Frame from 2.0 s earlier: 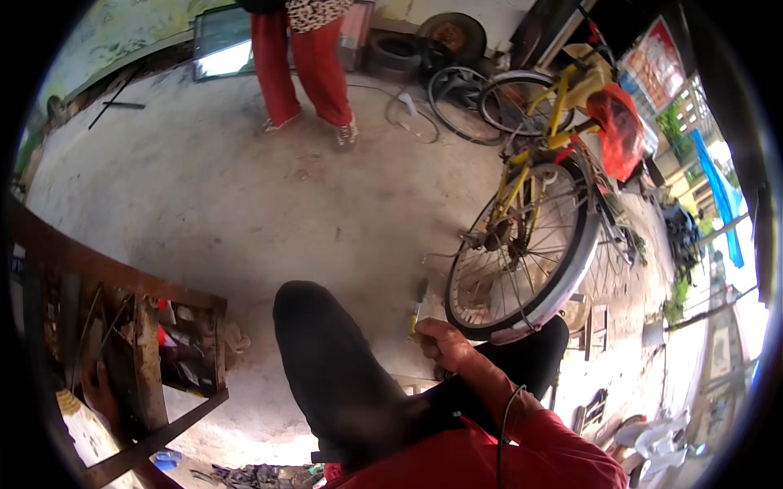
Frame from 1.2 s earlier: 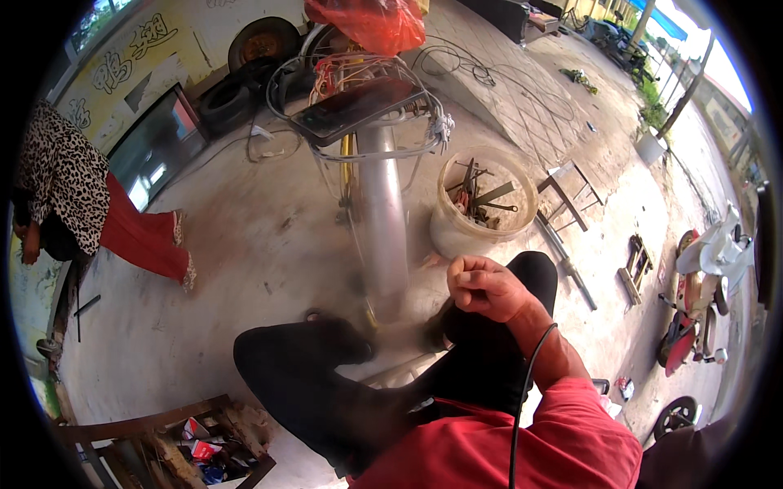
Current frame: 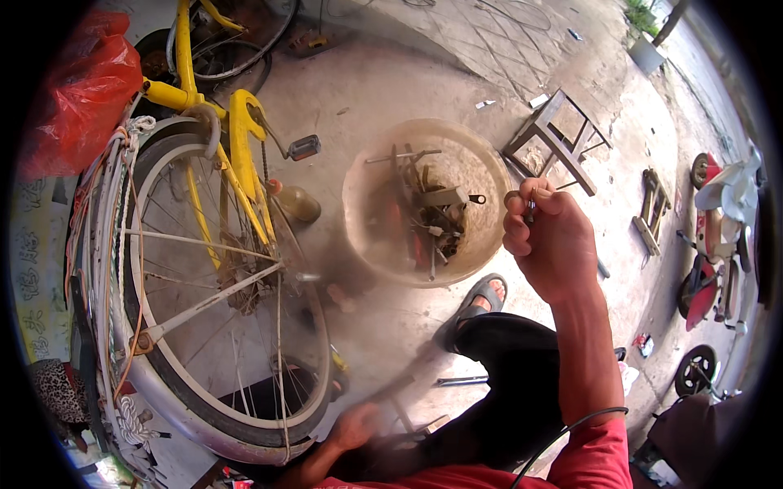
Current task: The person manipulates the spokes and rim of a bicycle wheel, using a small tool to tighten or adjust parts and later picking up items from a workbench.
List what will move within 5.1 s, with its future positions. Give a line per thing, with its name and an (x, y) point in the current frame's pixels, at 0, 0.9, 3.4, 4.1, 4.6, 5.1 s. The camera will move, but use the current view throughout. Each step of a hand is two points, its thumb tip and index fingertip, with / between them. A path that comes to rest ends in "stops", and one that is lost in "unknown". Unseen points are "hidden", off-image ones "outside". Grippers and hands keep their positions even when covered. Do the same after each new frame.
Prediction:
left hand: (380, 419)/(378, 411) (397, 414)/(394, 405) outside outside stops
right hand: (541, 197)/(527, 192) (535, 208)/(517, 208) (370, 405)/(376, 409) (374, 406)/(377, 408) (367, 399)/(372, 403) (370, 414)/(373, 410)

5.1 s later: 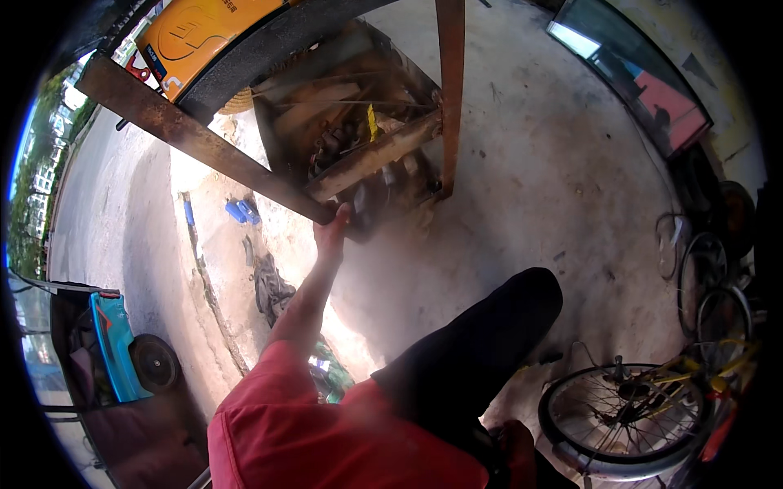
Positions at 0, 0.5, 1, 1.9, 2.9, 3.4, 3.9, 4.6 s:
rusty metal tool cart: (312, 98) (308, 114) stops
gray metal pipe: hidden hidden hidden (386, 247) (461, 231) (473, 218) stops
red and white cardboard box: hidden hidden (415, 163) (415, 163) (415, 163) (401, 164) (426, 242) (436, 272)
left hand: (346, 209)/(338, 205) (407, 258)/(400, 245) (399, 181)/(378, 177) (405, 319)/(401, 320) (422, 253)/(413, 232) (388, 191)/(373, 182) (382, 294)/(381, 273) (410, 283)/(410, 270)

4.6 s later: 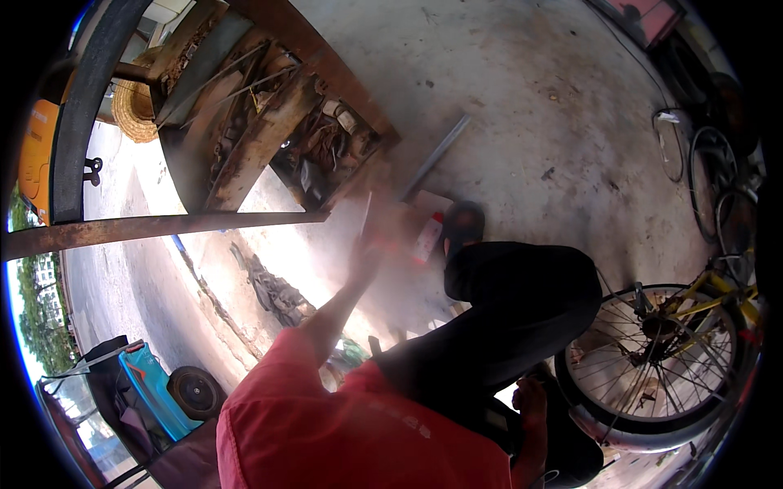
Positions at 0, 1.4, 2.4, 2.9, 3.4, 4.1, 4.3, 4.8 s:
red and white cardboard box: (404, 230) (416, 214) stops
left hand: (383, 248)/(380, 233) (287, 128)/(270, 147) (323, 125)/(307, 127) (308, 141)/(298, 132) (297, 161)/(292, 156) (369, 157)/(356, 151) (378, 154)/(367, 145) (344, 180)/(333, 178)
right hand: (523, 382)/(521, 389) (528, 400)/(523, 407) (529, 377)/(526, 385) (531, 381)/(527, 390) (526, 376)/(523, 384) (529, 374)/(526, 374) (532, 373)/(529, 374) (535, 374)/(528, 381)

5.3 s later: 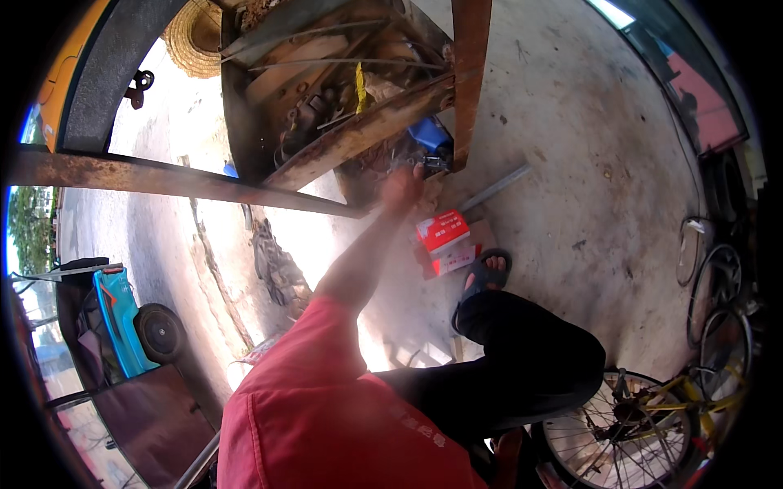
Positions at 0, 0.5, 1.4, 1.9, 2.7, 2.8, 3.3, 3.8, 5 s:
rusty metal tool cart: (281, 92) (281, 92) (281, 92) (281, 92) (287, 67) (296, 63) (289, 59) (283, 71) (198, 357)
left hand: (421, 170)/(411, 176) (393, 163)/(372, 152) (389, 145)/(370, 133) (416, 176)/(411, 167) (347, 204)/(339, 195) (348, 202)/(339, 198) (350, 198)/(339, 203) (394, 227)/(385, 221) (316, 265)/(314, 255)
right hand: (503, 426)/(503, 421) (509, 419)/(503, 418) (512, 414)/(506, 417) (513, 412)/(507, 413) (513, 412)/(511, 417) (512, 410)/(508, 417) (498, 406)/(496, 410) (503, 406)/(500, 407) (514, 401)/(513, 398)

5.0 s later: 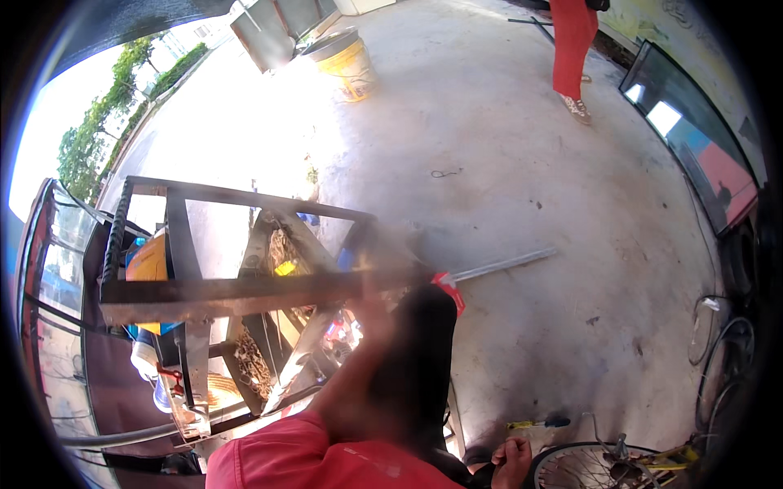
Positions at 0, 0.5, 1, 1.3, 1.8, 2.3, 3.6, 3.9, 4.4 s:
rusty metal tool cart: (251, 306) (226, 305) (213, 314) (220, 316) (238, 307) (256, 284) (157, 216) (138, 167) (97, 151)
left hand: (370, 274)/(369, 269) (341, 273)/(337, 270) (344, 272)/(342, 270) (343, 273)/(339, 272) (337, 279)/(334, 272) (326, 284)/(335, 281) (144, 274)/(151, 284) (151, 262)/(146, 273) (153, 247)/(147, 260)
right hand: (512, 441)/(510, 439) (502, 422)/(500, 424) (510, 420)/(506, 422) (516, 420)/(510, 425) (518, 430)/(516, 430) (483, 448)/(481, 449) (482, 195)/(457, 203) (327, 51)/(298, 71) outside/(307, 12)

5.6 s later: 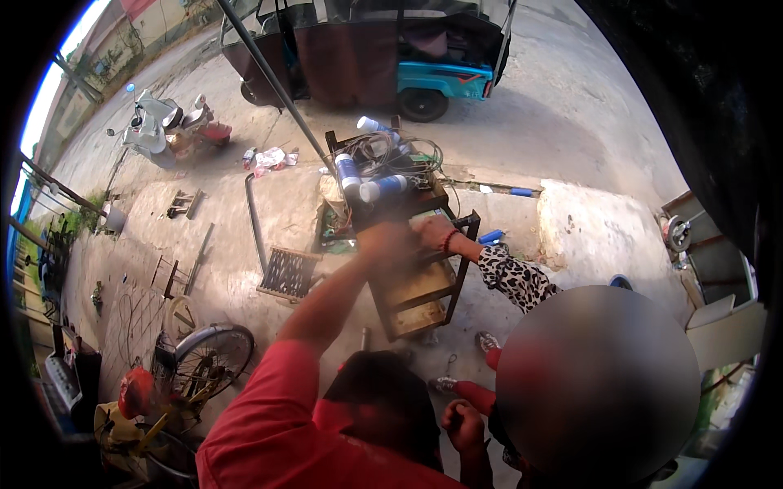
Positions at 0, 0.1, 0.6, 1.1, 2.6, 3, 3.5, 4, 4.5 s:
rusty metal tool cart: (401, 232) (397, 237) (398, 264) (411, 300) (419, 471) (408, 473) outside outside outside
left hand: (418, 249)/(411, 242) (415, 251)/(411, 239) (426, 280)/(419, 272) (442, 345)/(440, 337) outside outside/(536, 486) outside/(521, 486) outside outside
right hand: (461, 407)/(453, 407) (457, 420)/(448, 421) (430, 486)/(425, 484) (476, 485)/(469, 485) outside outside/(528, 488) (518, 486)/(512, 486) outside (508, 488)/(504, 485)

